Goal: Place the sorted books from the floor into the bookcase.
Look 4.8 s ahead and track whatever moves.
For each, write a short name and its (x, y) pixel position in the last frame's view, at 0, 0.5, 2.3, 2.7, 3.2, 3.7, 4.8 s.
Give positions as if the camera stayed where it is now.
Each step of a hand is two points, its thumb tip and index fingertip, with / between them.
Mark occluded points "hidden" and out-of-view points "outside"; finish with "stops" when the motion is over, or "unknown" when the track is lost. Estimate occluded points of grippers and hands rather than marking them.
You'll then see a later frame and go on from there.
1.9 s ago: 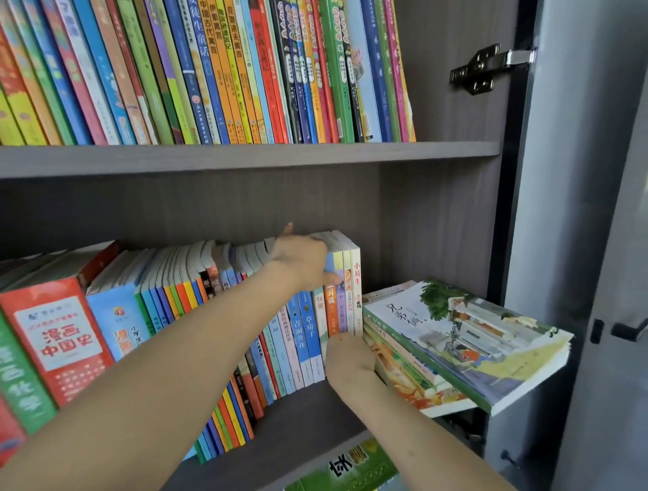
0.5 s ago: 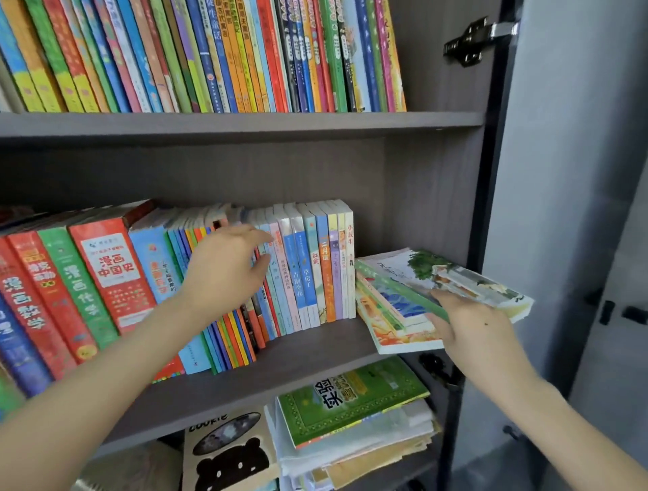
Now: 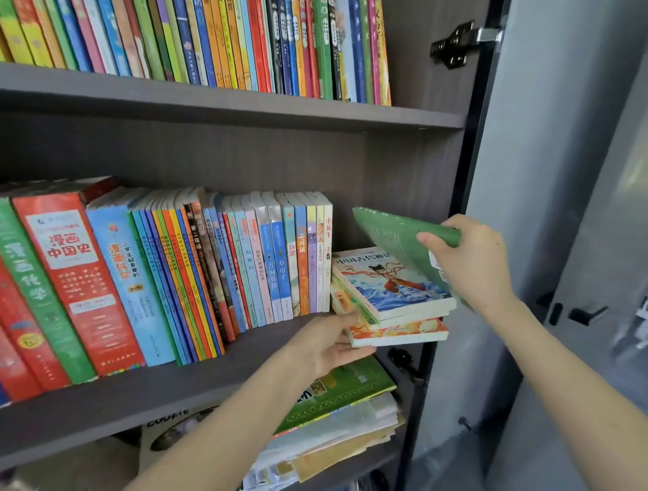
green paperback with illustrated white front: (410, 243) (395, 262) (395, 289) (397, 289) (402, 290) (437, 332) hidden
thick tan book: hidden hidden (344, 313) (420, 321) (398, 318) (388, 289) hidden
pink mythology book with cartoon cover: (387, 283) (381, 286) (269, 361) (264, 367) (255, 360) (257, 376) hidden
bunch of thin green and orange books: (390, 330) (399, 331) (248, 442) (244, 447) (247, 438) (249, 442) hidden
left hand: (365, 315)/(366, 324) (391, 299)/(380, 307) (243, 384)/(239, 390) (242, 387)/(235, 395) (244, 368)/(233, 378) (245, 376)/(239, 378) unknown
right hand: (421, 228)/(434, 235) (414, 272)/(419, 263) (356, 330)/(370, 298) (367, 326)/(343, 286) (360, 298)/(354, 265) (400, 274)/(425, 271) unknown

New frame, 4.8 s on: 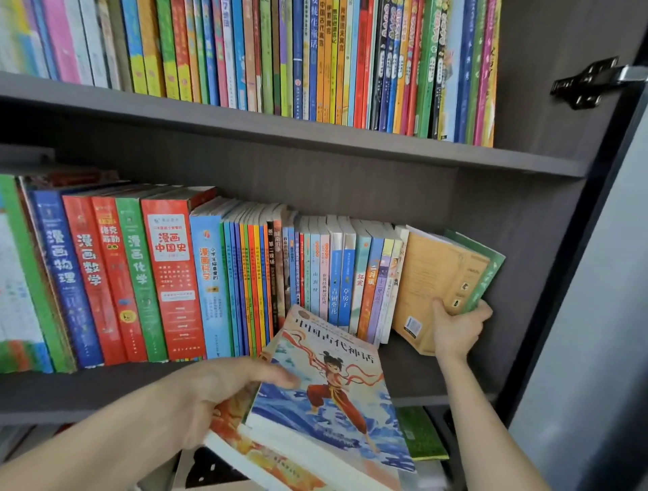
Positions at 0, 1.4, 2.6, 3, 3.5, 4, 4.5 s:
thick tan book: hidden (444, 303) (455, 263) stops
pink mythology book with cartoon cover: hidden (338, 389) (395, 357) (383, 364) (382, 350) (418, 347) (430, 345)
bunch of thin green and orange books: hidden (298, 474) (350, 342) (342, 359) (341, 346) (341, 346) (326, 342)

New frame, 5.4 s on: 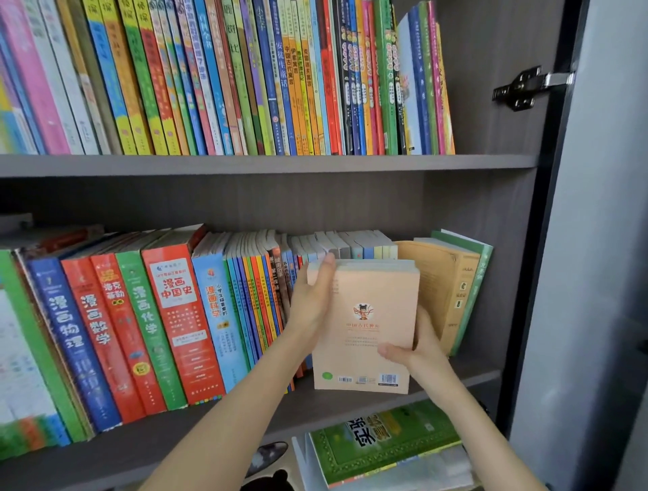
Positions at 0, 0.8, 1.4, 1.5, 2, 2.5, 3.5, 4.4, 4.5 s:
pink mythology book with cartoon cover: (364, 326) (414, 323) (409, 327) (413, 329) (423, 323) (417, 273) (416, 266) (324, 273) (334, 294)
bunch of thin green and orange books: (370, 263) (445, 265) (437, 266) (448, 274) (468, 281) (488, 277) (485, 284) (342, 240) (350, 281)
group of blue, orange and pastel paperbacks: (367, 246) (367, 246) (367, 246) (350, 264) (374, 258) (407, 281) stops
left hand: (335, 250)/(332, 262) (308, 244)/(317, 241) (327, 251)/(323, 248) (333, 252)/(324, 249) (347, 257)/(371, 252) (326, 264)/(334, 228) (317, 253)/(321, 240) (373, 231)/(331, 196) (363, 226)/(329, 196)
right hand: (374, 352)/(396, 300) (421, 345)/(438, 315) (418, 349)/(434, 319) (421, 354)/(436, 322) (424, 352)/(451, 320) (412, 296)/(436, 282) (413, 282)/(443, 276) (313, 275)/(340, 255) (337, 278)/(352, 259)

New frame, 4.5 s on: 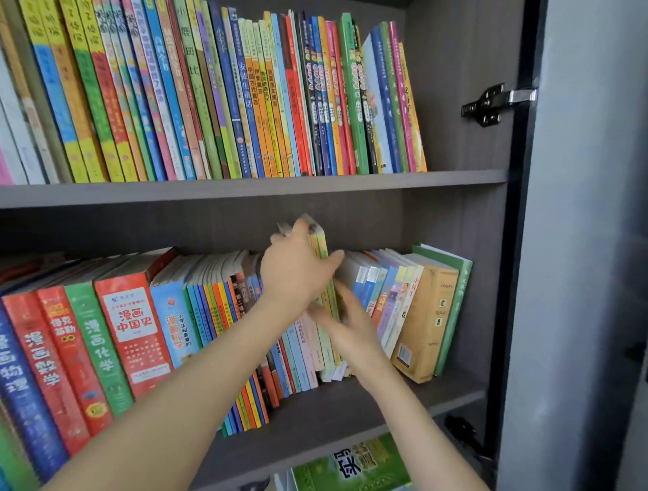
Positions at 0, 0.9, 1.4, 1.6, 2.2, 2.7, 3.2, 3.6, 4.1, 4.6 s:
green paperback with illustrated white front: (455, 309) (455, 309) (455, 309) (455, 309) (455, 309) (455, 309) (455, 309) (443, 288) (431, 290) (458, 300)
thick tan book: (427, 320) (427, 320) (427, 320) (427, 320) (427, 320) (427, 320) (411, 295) (409, 305) stops
pink mythology book with cartoon cover: (309, 319) (313, 325) (319, 332) (320, 328) (324, 330) stops
bunch of thin green and orange books: (326, 304) (331, 312) (335, 324) (336, 320) (335, 320) (342, 328) stops
group of blue, orange and pastel paperbacks: (385, 299) (378, 293) (368, 296) (375, 302) (371, 303) (369, 308) (369, 314) stops
left hand: (338, 246)/(303, 215) (333, 254)/(309, 228) (337, 269)/(313, 243) (347, 292)/(336, 241) (331, 313)/(336, 247) (338, 276)/(327, 254) (352, 286)/(337, 241) (348, 291)/(334, 253) (370, 273)/(355, 244) (287, 259)/(296, 253)
right hand: (313, 301)/(330, 280) (341, 301)/(406, 293) (340, 318)/(399, 278) (354, 355)/(406, 299) (331, 384)/(376, 303) (362, 359)/(381, 307) (405, 323)/(430, 300) (419, 342)/(431, 337) (415, 328)/(417, 311) (434, 352)/(441, 337)

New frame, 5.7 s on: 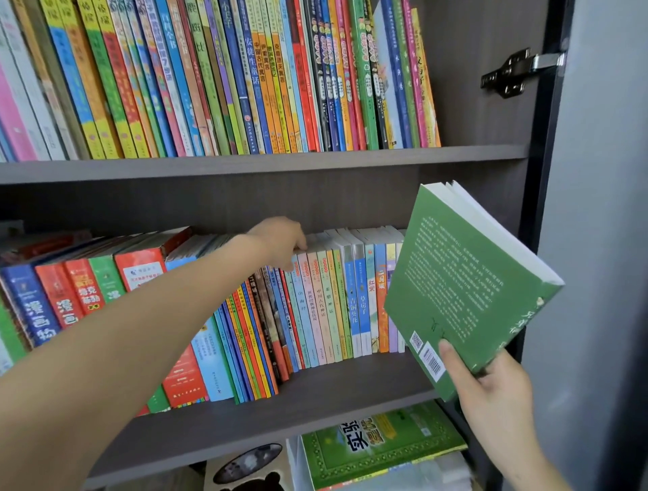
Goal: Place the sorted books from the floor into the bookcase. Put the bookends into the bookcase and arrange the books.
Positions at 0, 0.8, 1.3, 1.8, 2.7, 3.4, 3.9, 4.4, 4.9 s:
green paperback with illustrated white front: (461, 289) (483, 289) (475, 272) (410, 285) (375, 298) stops
thick tan book: (417, 288) (417, 288) (417, 288) (417, 288) (428, 288) (427, 290) (431, 342) stops
group of blue, orange and pastel paperbacks: (372, 297) (372, 297) (376, 300) (392, 297) stops
left hand: (295, 264)/(304, 251) (374, 247)/(361, 245) (394, 232)/(377, 258) (378, 198)/(373, 229) (384, 268)/(370, 217) (379, 266)/(370, 221) (148, 401)/(152, 376) unknown
right hand: (438, 347)/(443, 341) (459, 350)/(466, 346) (437, 333)/(440, 329) (391, 329)/(397, 335) (410, 298)/(416, 255) (425, 282)/(432, 242) (204, 433)/(190, 432) unknown

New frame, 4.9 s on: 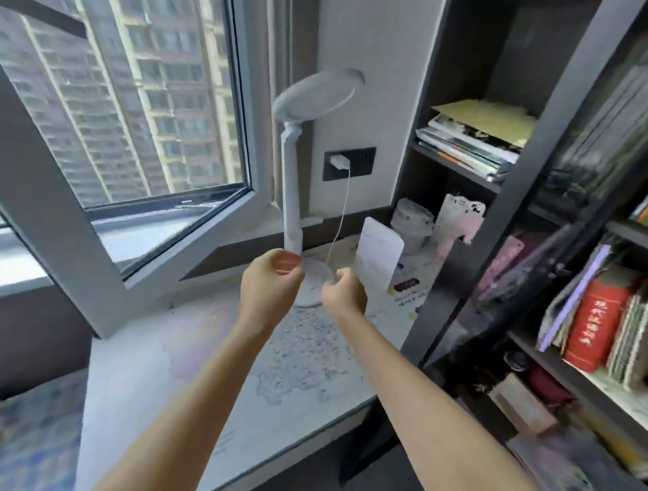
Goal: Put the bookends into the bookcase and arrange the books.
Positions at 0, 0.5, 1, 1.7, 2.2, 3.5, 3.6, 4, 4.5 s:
white metal bookend: (378, 255) (378, 255) (367, 270) (308, 370) (306, 381) outside outside outside (603, 213)
white metal bookend: hidden hidden hidden (275, 352) (256, 340) hidden hidden hidden hidden
left hand: (302, 268)/(305, 262) (260, 245)/(265, 244) (277, 251)/(283, 250) (274, 334)/(267, 341) (230, 328)/(226, 336) outside outside outside (631, 193)/(647, 188)
right hand: (330, 284)/(336, 272) (383, 229)/(392, 222) (372, 242)/(370, 243) (307, 335)/(308, 342) (324, 362)/(331, 369) outside outside outside outside/(633, 186)

